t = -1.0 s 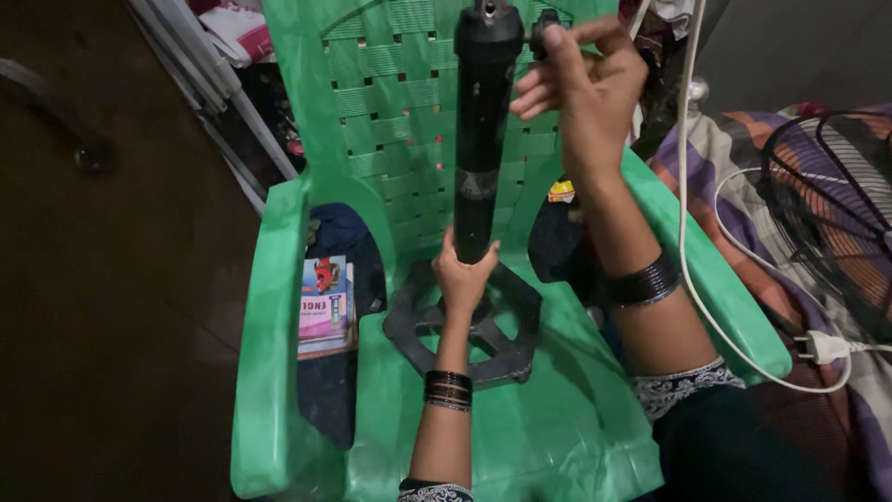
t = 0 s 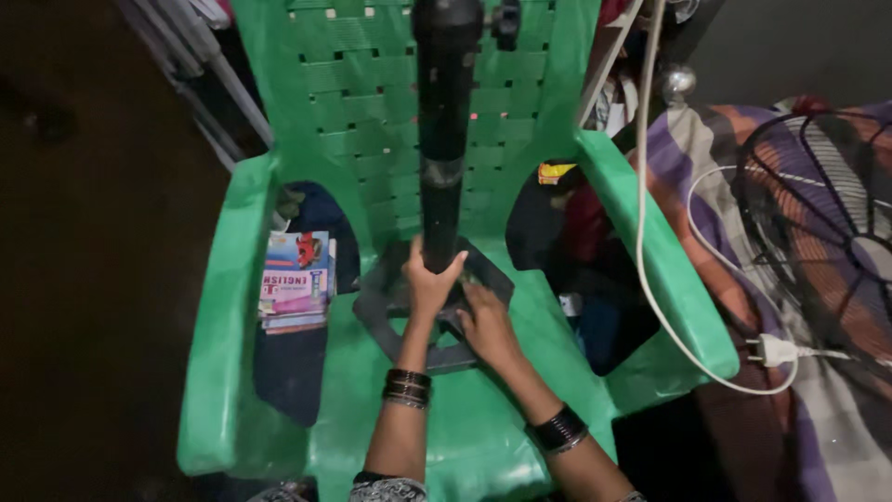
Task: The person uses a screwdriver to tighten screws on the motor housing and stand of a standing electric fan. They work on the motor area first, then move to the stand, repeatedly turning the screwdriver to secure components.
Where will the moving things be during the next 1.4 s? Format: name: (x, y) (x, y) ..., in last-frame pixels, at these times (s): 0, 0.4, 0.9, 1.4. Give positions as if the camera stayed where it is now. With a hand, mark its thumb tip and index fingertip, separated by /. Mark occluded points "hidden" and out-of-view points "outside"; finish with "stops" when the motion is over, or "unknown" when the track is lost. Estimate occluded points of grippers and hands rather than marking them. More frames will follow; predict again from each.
black fan stand with hexagonal base: (440, 202) (442, 222) (426, 205) (414, 202)
left hand: (464, 254)/(439, 241) (467, 268)/(430, 247) (426, 251)/(404, 225) (422, 249)/(403, 227)
right hand: (460, 311)/(465, 277) (477, 314)/(467, 291) (462, 297)/(456, 275) (455, 289)/(461, 268)

